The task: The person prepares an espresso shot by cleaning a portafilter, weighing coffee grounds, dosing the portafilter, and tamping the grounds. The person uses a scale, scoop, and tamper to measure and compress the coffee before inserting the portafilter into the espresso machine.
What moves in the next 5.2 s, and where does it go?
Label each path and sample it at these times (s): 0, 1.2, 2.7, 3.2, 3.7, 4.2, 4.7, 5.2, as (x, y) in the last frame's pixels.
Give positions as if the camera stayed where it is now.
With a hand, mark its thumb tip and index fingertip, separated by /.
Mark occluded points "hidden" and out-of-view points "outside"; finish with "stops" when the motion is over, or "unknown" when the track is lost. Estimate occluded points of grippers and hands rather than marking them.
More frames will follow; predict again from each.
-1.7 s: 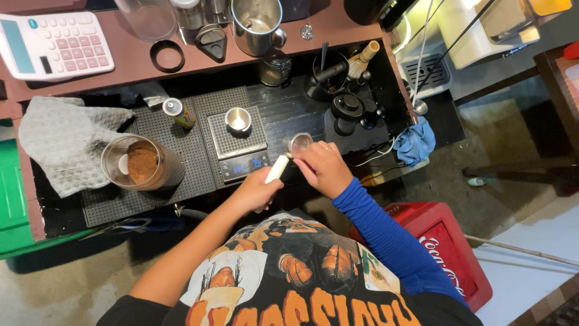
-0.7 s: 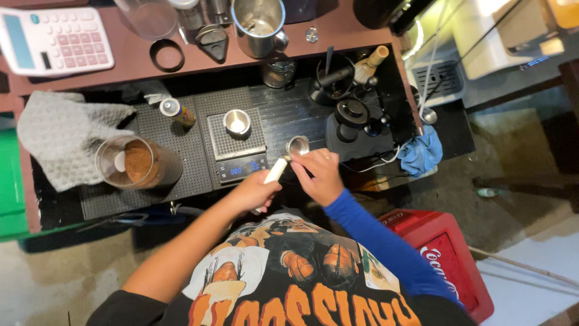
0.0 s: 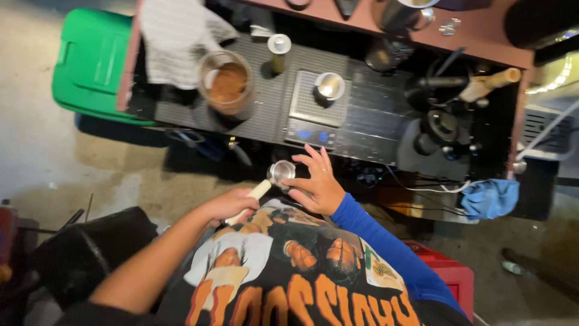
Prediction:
portafilter with white handle: (267, 184) (240, 187) (317, 165) outside (568, 139) (573, 155) outside outside
small dark grey cloth: (241, 154) (261, 162) hidden hidden hidden hidden hidden hidden
left hand: (258, 205)/(256, 206) (240, 204)/(239, 205) (299, 182)/(291, 188) (449, 186)/(430, 199) (400, 152)/(397, 171) (418, 158)/(411, 171) (411, 147)/(403, 158) (318, 146)/(315, 153)
right hand: (293, 192)/(286, 183) (257, 186)/(259, 185) (319, 182)/(312, 180) outside outside outside outside (406, 138)/(400, 133)

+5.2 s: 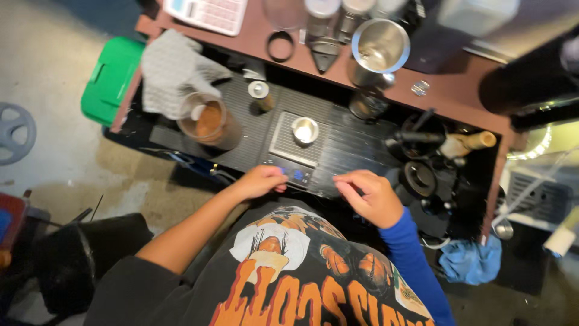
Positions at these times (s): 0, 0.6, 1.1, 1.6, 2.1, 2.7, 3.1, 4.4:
clear jar of coffee grounds: (209, 121) (225, 130) (241, 142) (245, 141) (247, 140) (258, 143) (257, 145) (278, 139)
brown long-handled coffee scoop: hidden hidden hidden (252, 135) (252, 145) (272, 138) (286, 135) (303, 149)
left hand: (285, 178)/(283, 183) (246, 155)/(203, 113) (239, 171)/(231, 114) (238, 168)/(237, 112) (239, 168)/(244, 111) (247, 172)/(265, 115) (249, 158)/(283, 117) (267, 170)/(278, 107)
right hand: (345, 182)/(341, 176) (236, 135)/(243, 132) (250, 132)/(259, 128) (248, 134)/(250, 121) (257, 151)/(255, 142) (288, 137)/(283, 134) (301, 124)/(296, 127) (324, 143)/(319, 144)

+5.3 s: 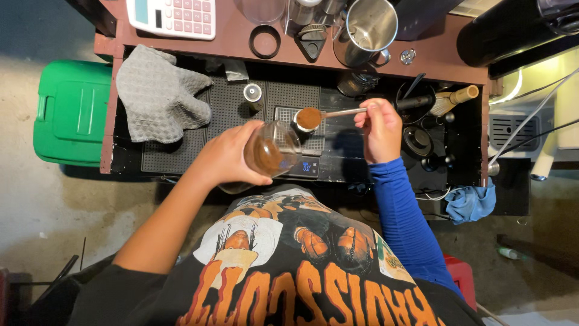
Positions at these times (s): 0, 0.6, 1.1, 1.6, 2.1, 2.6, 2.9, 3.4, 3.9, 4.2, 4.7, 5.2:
clear jar of coffee grounds: (269, 151) (259, 154) (268, 147) (272, 151) (255, 150) (252, 153) (255, 153) (271, 146) (264, 149) stops
brown long-handled coffee scoop: (333, 114) (316, 126) (331, 125) (332, 123) (313, 127) (314, 120) (324, 116) (295, 151) (322, 122) (321, 121) (327, 117) (328, 117)
left hand: (268, 184)/(261, 123) (260, 185)/(247, 126) (269, 179)/(260, 119) (271, 181)/(264, 122) (256, 182)/(242, 123) (255, 185)/(242, 128) (257, 184)/(243, 127) (271, 178)/(261, 119) (264, 181)/(252, 123) stops
right hand: (372, 104)/(364, 105) (327, 140)/(319, 131) (368, 122)/(363, 120) (356, 121)/(354, 120) (351, 118)/(347, 118) (327, 114)/(326, 115) (349, 107)/(346, 110) (325, 145)/(321, 143) (337, 118)/(335, 118) (336, 113)/(335, 114) (346, 110)/(344, 112) (349, 110)/(347, 112)

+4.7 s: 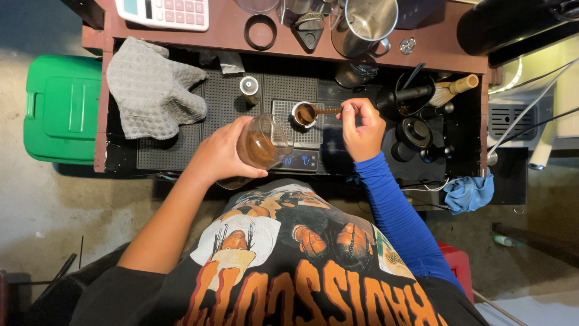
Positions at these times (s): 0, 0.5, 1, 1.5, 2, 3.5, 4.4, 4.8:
clear jar of coffee grounds: (262, 144) (262, 144) (262, 145) (262, 144) (263, 144) (247, 157) (392, 146) (396, 139)
brown long-handled coffee scoop: (327, 111) (328, 112) (328, 112) (329, 111) (295, 131) (255, 154) (389, 161) (388, 148)
black jar lid with gold button: (414, 132) (414, 132) (414, 132) (414, 132) (414, 132) (414, 132) (425, 131) (433, 134)
left hand: (264, 176)/(249, 118) (264, 176)/(249, 117) (263, 176)/(249, 118) (264, 176)/(248, 117) (264, 176)/(255, 115) (253, 175)/(231, 132) (372, 173)/(381, 116) (378, 168)/(371, 104)
right hand: (347, 103)/(345, 106) (349, 104)/(347, 106) (349, 104)/(347, 107) (352, 104)/(350, 106) (329, 122)/(324, 120) (273, 170)/(257, 162) (389, 138)/(423, 119) (413, 141)/(444, 110)

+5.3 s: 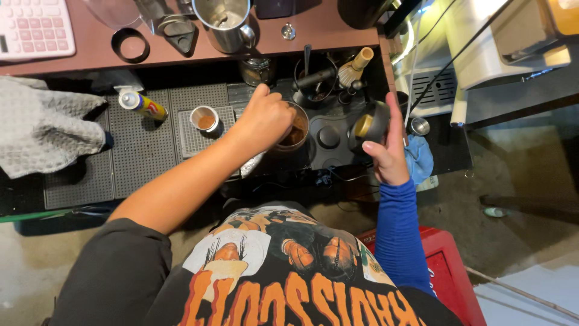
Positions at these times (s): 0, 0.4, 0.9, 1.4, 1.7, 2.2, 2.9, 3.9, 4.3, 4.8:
clear jar of coffee grounds: (289, 129) (289, 129) (289, 129) (288, 133) (287, 135) (285, 139) (285, 138) (289, 138) (349, 34) outside
black jar lid with gold button: (369, 127) (369, 137) (292, 123) (295, 120) (292, 126) (287, 133) (285, 131) (293, 128) (359, 11) outside
left hand: (289, 121)/(282, 122) (301, 135)/(297, 134) (260, 107)/(262, 100) (307, 114)/(293, 80) (313, 120)/(304, 89) (290, 98)/(290, 75) (284, 130)/(281, 104) (297, 161)/(278, 103) (331, 83)/outside (238, 155)/(233, 130)
right hand: (367, 146)/(388, 95) (363, 158)/(390, 107) (286, 150)/(312, 107) (310, 116)/(312, 88) (311, 103)/(294, 105) (303, 112)/(292, 103) (291, 134)/(291, 109) (293, 164)/(308, 129) (322, 68)/(369, 32) (310, 17)/outside

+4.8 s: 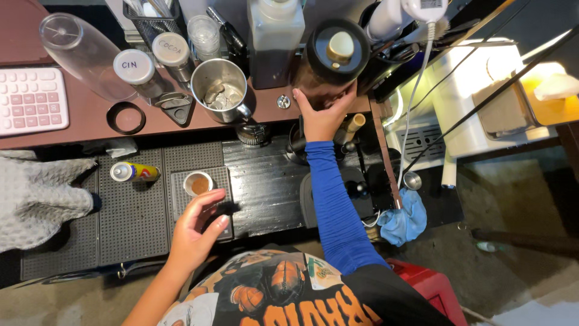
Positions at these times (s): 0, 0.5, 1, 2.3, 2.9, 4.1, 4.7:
portafilter with white handle: (450, 167) (450, 167) (450, 167) (414, 161) (358, 220) outside (132, 301)
small dark grey cloth: hidden hidden hidden hidden hidden (162, 274) (126, 289)
black jar lid with gold button: (338, 49) (338, 30) hidden hidden hidden hidden hidden
left hand: (225, 219)/(222, 193) (210, 227)/(212, 208) (229, 238)/(234, 237) (300, 230)/(306, 227) (275, 258)/(282, 248) outside (144, 311)/(142, 312)
right hand: (296, 91)/(353, 77) (311, 111)/(326, 97) (460, 224)/(465, 223) (415, 155)/(407, 157) (337, 247)/(332, 241) (174, 291)/(178, 285) (139, 310)/(132, 293)

